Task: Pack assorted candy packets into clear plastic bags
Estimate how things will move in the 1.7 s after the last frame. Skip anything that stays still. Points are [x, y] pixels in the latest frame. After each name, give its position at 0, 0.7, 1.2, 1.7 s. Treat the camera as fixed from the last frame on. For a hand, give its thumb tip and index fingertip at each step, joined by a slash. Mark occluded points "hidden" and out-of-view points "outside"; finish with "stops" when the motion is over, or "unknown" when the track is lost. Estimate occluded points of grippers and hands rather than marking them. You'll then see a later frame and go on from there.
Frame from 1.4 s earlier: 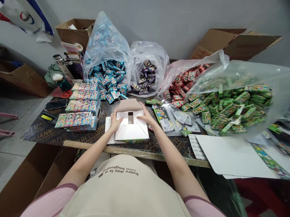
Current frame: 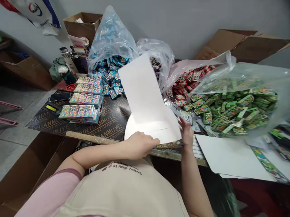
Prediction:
white and green printed display box: [152, 121] [154, 115] stops
stack of bagged colorful candy packets: [79, 113] [79, 113] [80, 113] [97, 118]
left hand: [147, 146]/[153, 146] [73, 104]/[70, 104] [69, 110]/[73, 116] [92, 125]/[89, 112]
right hand: [188, 123]/[180, 117] [117, 120]/[115, 119] [99, 108]/[100, 117] [108, 128]/[113, 115]

